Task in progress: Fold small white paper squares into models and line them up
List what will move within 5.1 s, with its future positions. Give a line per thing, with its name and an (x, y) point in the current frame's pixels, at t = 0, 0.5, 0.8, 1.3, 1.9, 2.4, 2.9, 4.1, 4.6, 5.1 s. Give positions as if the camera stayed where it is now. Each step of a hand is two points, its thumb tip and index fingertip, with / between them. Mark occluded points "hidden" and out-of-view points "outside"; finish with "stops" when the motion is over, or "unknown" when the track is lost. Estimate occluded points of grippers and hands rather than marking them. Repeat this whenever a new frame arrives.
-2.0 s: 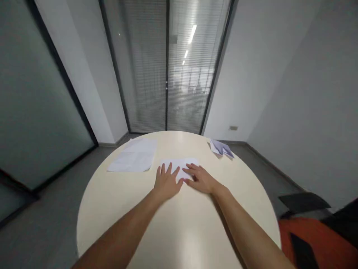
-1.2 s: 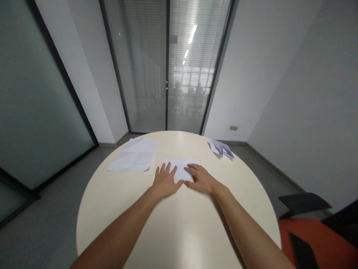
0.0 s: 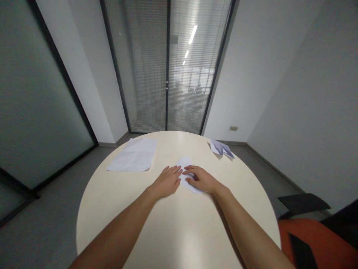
left hand: (180, 179)/(184, 171) (180, 177)/(184, 174) (181, 177)/(187, 177) (187, 184)/(186, 172) (184, 180)/(182, 171) (181, 174)/(182, 173) (177, 171)/(178, 168) (182, 180)/(183, 169) (182, 177)/(176, 167) (185, 178)/(185, 172)
right hand: (187, 179)/(183, 174) (189, 176)/(185, 172) (189, 177)/(187, 167) (190, 174)/(189, 167) (190, 179)/(190, 167) (191, 174)/(191, 171) (195, 170)/(193, 171) (184, 179)/(183, 167) (188, 177)/(187, 166) (189, 175)/(184, 171)

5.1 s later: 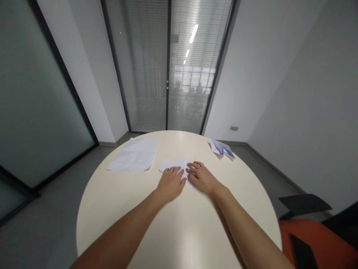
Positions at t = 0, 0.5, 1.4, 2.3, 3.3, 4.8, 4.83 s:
folded white paper sheet: (182, 167) (181, 170) (185, 168) (184, 169) (192, 174) (185, 172) (185, 172)
left hand: (186, 178)/(185, 172) (181, 179)/(181, 170) (178, 176)/(182, 174) (171, 165)/(171, 160) (183, 182)/(188, 176) (183, 180)/(185, 172) (183, 180)/(185, 172)
right hand: (189, 175)/(184, 171) (197, 175)/(187, 167) (190, 175)/(188, 167) (198, 163)/(198, 158) (182, 171)/(178, 165) (185, 172)/(186, 164) (185, 172)/(186, 164)

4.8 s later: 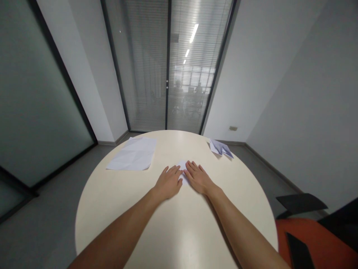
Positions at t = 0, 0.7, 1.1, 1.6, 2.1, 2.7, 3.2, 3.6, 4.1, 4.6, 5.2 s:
left hand: (181, 180)/(184, 171) (177, 176)/(181, 173) (175, 174)/(172, 168) (169, 173)/(167, 169) (168, 171)/(169, 170) (167, 170)/(170, 172) (177, 178)/(175, 177) (174, 175)/(174, 172) (172, 175)/(173, 172) (176, 178)/(175, 173) (175, 178)/(175, 171)
right hand: (184, 171)/(185, 164) (189, 170)/(192, 162) (189, 170)/(196, 166) (196, 168)/(196, 167) (195, 168)/(195, 167) (192, 171)/(194, 171) (190, 170)/(193, 168) (184, 174)/(188, 164) (181, 177)/(186, 165) (182, 176)/(186, 165) (182, 179)/(183, 166)

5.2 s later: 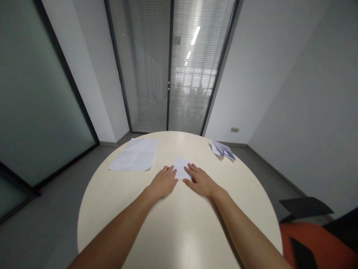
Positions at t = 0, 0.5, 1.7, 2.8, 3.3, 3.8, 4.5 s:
left hand: (178, 179)/(177, 172) (177, 176)/(177, 174) (168, 169)/(170, 165) (185, 179)/(184, 171) (185, 179)/(183, 172) (188, 184)/(183, 175) (179, 179)/(183, 175)
right hand: (185, 181)/(185, 167) (190, 179)/(188, 169) (199, 171)/(194, 166) (199, 172)/(196, 167) (192, 180)/(187, 171) (195, 181)/(184, 174) (190, 178)/(189, 170)

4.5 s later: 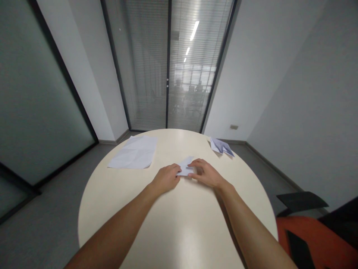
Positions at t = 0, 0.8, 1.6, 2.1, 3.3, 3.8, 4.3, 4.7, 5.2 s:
left hand: (178, 176)/(182, 172) (175, 166)/(176, 164) (181, 175)/(186, 171) (184, 178)/(184, 167) (184, 177)/(182, 167) (182, 175)/(181, 167) (177, 171)/(178, 167) (169, 168)/(169, 165) (165, 168)/(162, 165)
right hand: (189, 175)/(188, 167) (196, 165)/(194, 165) (196, 165)/(193, 164) (185, 173)/(182, 164) unknown

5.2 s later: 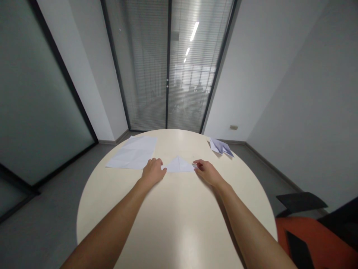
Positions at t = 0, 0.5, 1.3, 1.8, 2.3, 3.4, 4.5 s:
left hand: (165, 168)/(162, 165) (164, 168)/(163, 167) (165, 171)/(164, 171) (165, 171)/(164, 173) (167, 166)/(165, 169) (175, 170)/(175, 172) (181, 178)/(182, 169)
right hand: (196, 169)/(193, 163) (196, 168)/(193, 168) (194, 171)/(195, 173) (194, 169)/(193, 170) (196, 163)/(194, 166) (186, 167)/(180, 164) (187, 174)/(182, 171)

